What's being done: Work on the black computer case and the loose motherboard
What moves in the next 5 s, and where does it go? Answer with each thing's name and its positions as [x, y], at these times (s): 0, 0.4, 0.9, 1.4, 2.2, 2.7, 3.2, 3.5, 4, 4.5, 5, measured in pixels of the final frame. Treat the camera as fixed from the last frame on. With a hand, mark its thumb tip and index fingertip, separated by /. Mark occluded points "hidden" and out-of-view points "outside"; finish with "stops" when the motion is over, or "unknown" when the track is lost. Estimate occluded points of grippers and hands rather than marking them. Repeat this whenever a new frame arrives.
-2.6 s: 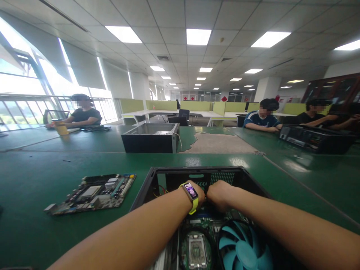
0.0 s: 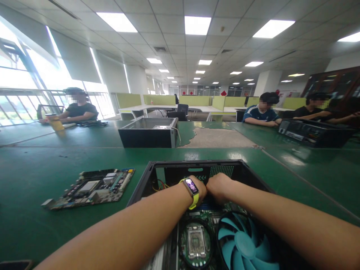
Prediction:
black computer case with teal fan: [207, 224] [207, 224] [207, 224] [207, 224] [207, 224] [207, 224] [229, 174] [239, 143] [241, 140] stops
loose motherboard: [92, 187] [92, 187] [92, 187] [92, 187] [92, 187] [92, 187] [92, 187] [92, 187] [92, 189] [85, 204] [168, 220]
left hand: [194, 210]/[198, 201] [193, 211]/[198, 200] [193, 212]/[199, 201] [194, 210]/[199, 200] [162, 219]/[180, 196] unknown
right hand: [219, 203]/[213, 195] [219, 203]/[213, 194] [218, 206]/[213, 193] [219, 204]/[213, 193] [203, 264]/[194, 223] outside/[194, 267] [194, 219]/[182, 206] [227, 157]/[222, 147] [218, 173]/[218, 162] [205, 215]/[202, 200] [204, 213]/[201, 198]

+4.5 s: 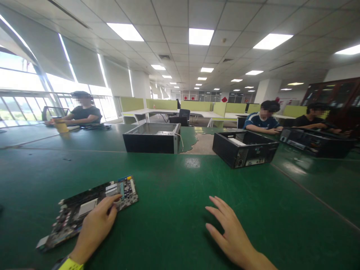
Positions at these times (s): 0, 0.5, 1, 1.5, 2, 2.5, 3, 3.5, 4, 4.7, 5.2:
loose motherboard: [92, 210] [174, 230] [216, 251] [210, 256] [208, 255] [208, 254] stops
left hand: [117, 206]/[120, 197] [191, 250]/[202, 249] unknown
right hand: [210, 226]/[206, 209] [208, 224]/[205, 208] [212, 229]/[210, 211] [218, 222]/[212, 222] [217, 220]/[212, 221] [217, 220]/[211, 221] [217, 221]/[212, 219] [218, 221]/[212, 221] stops

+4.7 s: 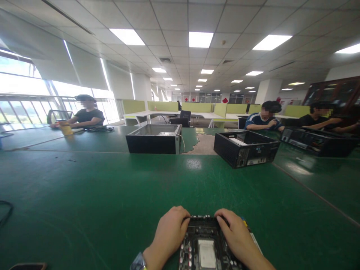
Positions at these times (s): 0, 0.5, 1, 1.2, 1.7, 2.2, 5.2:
loose motherboard: [211, 248] [211, 247] [211, 247] [211, 247] [211, 247] [211, 248] [80, 195]
right hand: [220, 216]/[216, 221] [219, 218]/[215, 220] [219, 218]/[215, 220] [219, 219]/[215, 219] [219, 219]/[215, 221] [219, 219]/[215, 220] [234, 149]/[237, 147]

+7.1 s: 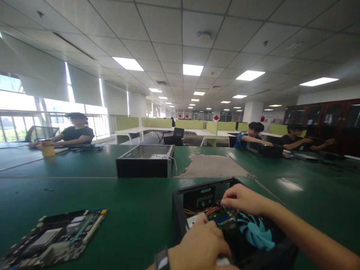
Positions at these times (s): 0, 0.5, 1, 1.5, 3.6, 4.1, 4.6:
black computer case with teal fan: [231, 229] [207, 248] [203, 259] [203, 259] [202, 255] [207, 252] [231, 217]
left hand: outside/[231, 264] outside [199, 251]/[202, 243] [194, 249]/[199, 239] outside/[136, 231] unknown
right hand: [223, 203]/[226, 210] [214, 247]/[212, 237] [215, 245]/[211, 235] [214, 243]/[211, 234] unknown

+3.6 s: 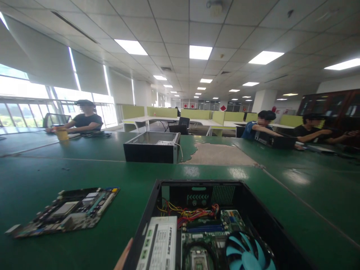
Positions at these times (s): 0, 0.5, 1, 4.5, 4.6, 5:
black computer case with teal fan: [208, 234] [211, 231] [238, 201] [250, 165] stops
loose motherboard: [70, 211] [70, 211] [70, 211] [197, 253] stops

